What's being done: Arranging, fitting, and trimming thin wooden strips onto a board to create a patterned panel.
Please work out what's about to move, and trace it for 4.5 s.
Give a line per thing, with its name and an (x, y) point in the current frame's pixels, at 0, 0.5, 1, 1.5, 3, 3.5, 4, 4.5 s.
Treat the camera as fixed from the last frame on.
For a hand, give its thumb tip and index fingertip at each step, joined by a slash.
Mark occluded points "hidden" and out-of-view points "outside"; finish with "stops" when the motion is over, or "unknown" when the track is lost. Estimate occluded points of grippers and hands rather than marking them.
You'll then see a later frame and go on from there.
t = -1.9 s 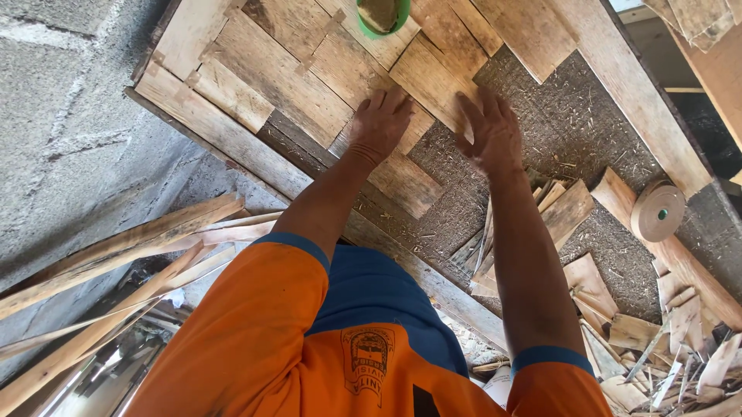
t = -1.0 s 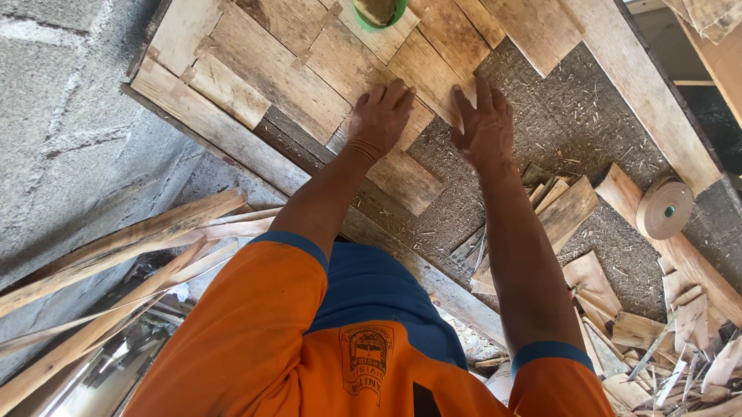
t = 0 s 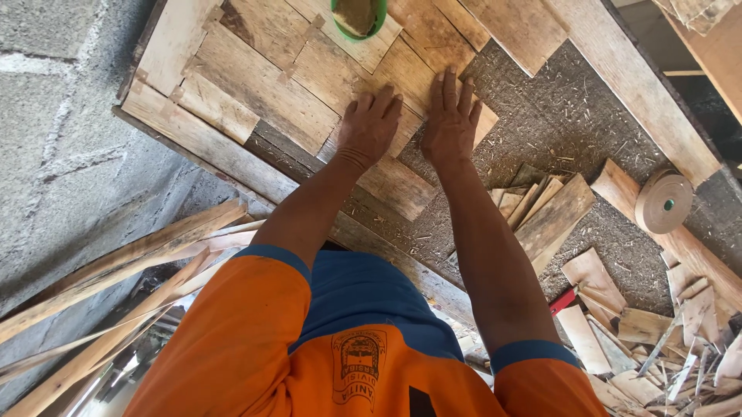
orange-brown wooden strip: (431, 29) (431, 29) (431, 29) (427, 17) (425, 16) (428, 11) outside outside
left hand: (397, 118)/(397, 94) (412, 99)/(411, 83) (425, 99)/(434, 60) stops
right hand: (434, 118)/(442, 71) (434, 117)/(444, 73) (454, 95)/(456, 64) (476, 56)/(485, 58) (475, 50)/(482, 58) (476, 63)/(502, 32) (452, 71)/(479, 29) (450, 67)/(467, 40)

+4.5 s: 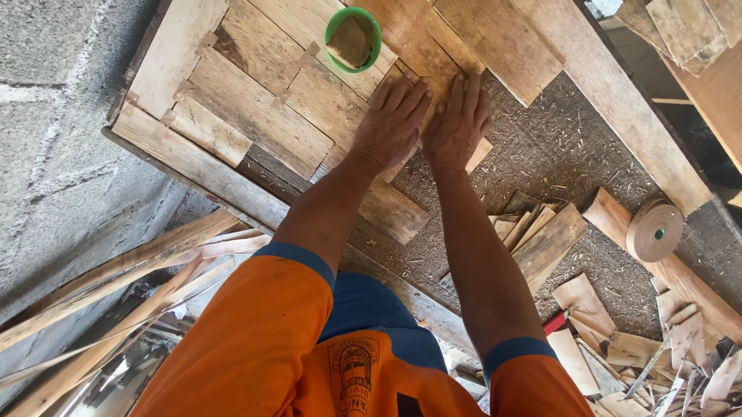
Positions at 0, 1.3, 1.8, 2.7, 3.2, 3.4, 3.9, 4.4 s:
left hand: (418, 128)/(428, 90) (444, 92)/(460, 57) (433, 81)/(458, 53) (435, 84)/(456, 54) stops
right hand: (442, 102)/(459, 76) (439, 103)/(463, 73) (498, 74)/(530, 33) (498, 69)/(531, 19) (496, 68)/(530, 20) (496, 67)/(537, 17) (500, 71)/(528, 25) (499, 67)/(518, 30)

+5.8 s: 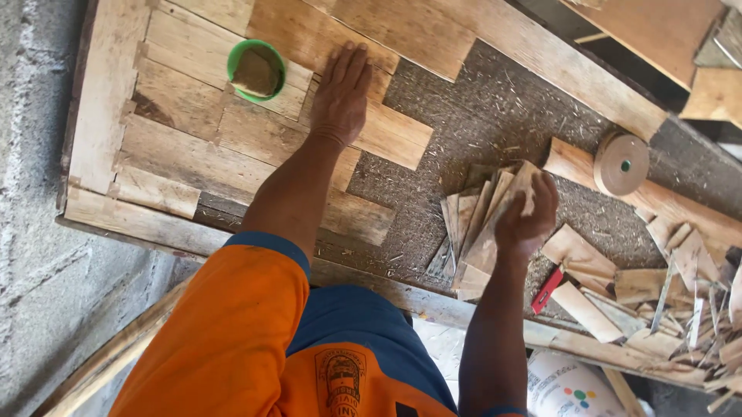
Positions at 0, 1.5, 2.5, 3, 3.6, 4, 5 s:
red utility knife: (547, 290) (587, 165) (405, 38) (403, 42) (401, 46) (407, 47) (417, 49)
left hand: (356, 82)/(368, 55) (361, 79)/(363, 71) (367, 81)/(362, 73) (364, 79)/(362, 73) (361, 84)/(361, 76) (363, 83)/(363, 71) (362, 84)/(360, 69)
right hand: (527, 191)/(538, 175) (568, 173)/(585, 160) (424, 44)/(403, 35) (432, 50)/(407, 39) (432, 66)/(411, 46) (439, 65)/(416, 48) (444, 74)/(427, 60)

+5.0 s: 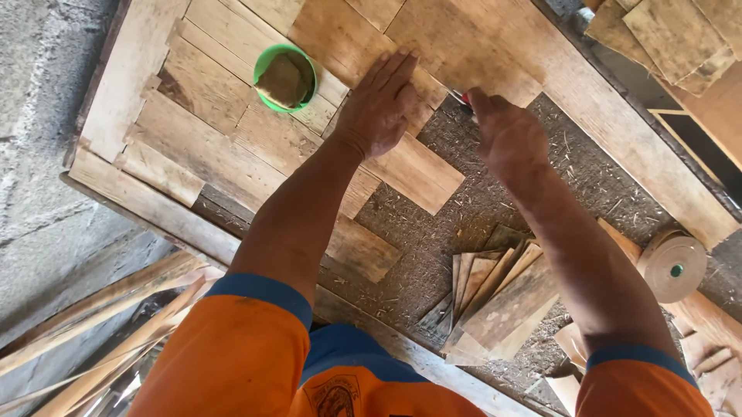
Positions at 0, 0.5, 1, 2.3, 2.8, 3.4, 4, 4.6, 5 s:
red utility knife: (467, 100) (485, 114) (511, 129) (513, 189) (510, 150) (454, 77) (462, 85) (470, 97) (482, 105)
thin wood sliver: hidden hidden (493, 118) (506, 165) (487, 153) stops
right hand: (491, 121)/(476, 102) (509, 125)/(491, 112) (533, 137)/(510, 123) (509, 196)/(515, 151) (513, 164)/(506, 159) (472, 81)/(457, 70) (492, 105)/(471, 83) (489, 102)/(475, 95) (503, 113)/(485, 99)

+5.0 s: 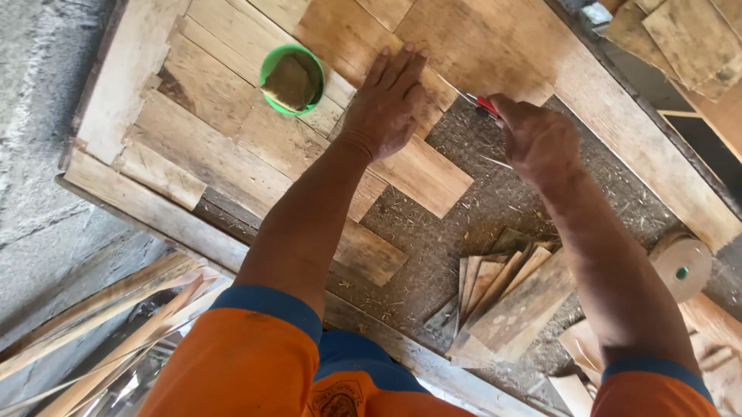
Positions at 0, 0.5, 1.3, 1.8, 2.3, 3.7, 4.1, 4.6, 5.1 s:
red utility knife: (487, 105) (502, 114) (515, 115) (469, 64) (504, 146) (484, 129) (473, 48) (473, 54) (475, 57)
wide tan wooden strip: (473, 52) (473, 52) (473, 52) (473, 52) (473, 52) (473, 52) (469, 39) stops
left hand: (408, 105)/(406, 90) (405, 105)/(406, 87) (407, 104)/(406, 82) (406, 109)/(407, 82) (421, 99)/(405, 81) (423, 97)/(420, 52) stops
right hand: (508, 113)/(490, 100) (522, 124)/(502, 109) (499, 123)/(504, 123) (458, 82)/(469, 79) (505, 155)/(516, 150) (484, 142)/(492, 120) (481, 70)/(506, 22) (471, 72)/(507, 24) (456, 79)/(506, 24)

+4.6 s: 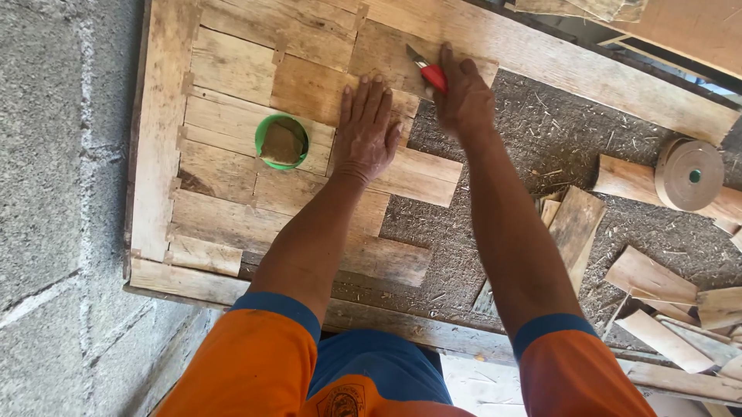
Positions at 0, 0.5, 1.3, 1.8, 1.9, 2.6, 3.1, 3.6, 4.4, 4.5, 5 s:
red utility knife: (431, 74) (434, 76) (443, 86) (451, 78) (451, 78) (440, 80) (442, 77) (443, 74) (434, 82) (436, 82) (457, 96)
left hand: (398, 123)/(384, 87) (400, 122)/(385, 87) (398, 120)/(384, 86) (395, 118)/(384, 84) (395, 118)/(385, 85) (385, 117)/(385, 86) (396, 136)/(387, 118) (397, 159)/(390, 124) (400, 160)/(384, 124) (401, 161)/(382, 130) (396, 158)/(383, 137)
right hand: (435, 89)/(451, 40) (425, 99)/(450, 41) (425, 102)/(484, 49) (432, 101)/(484, 48) (435, 97)/(485, 46) (406, 123)/(457, 62) (405, 122)/(456, 61) (407, 120)/(456, 58) (407, 142)/(449, 59) (408, 142)/(451, 60) (459, 111)/(455, 95)

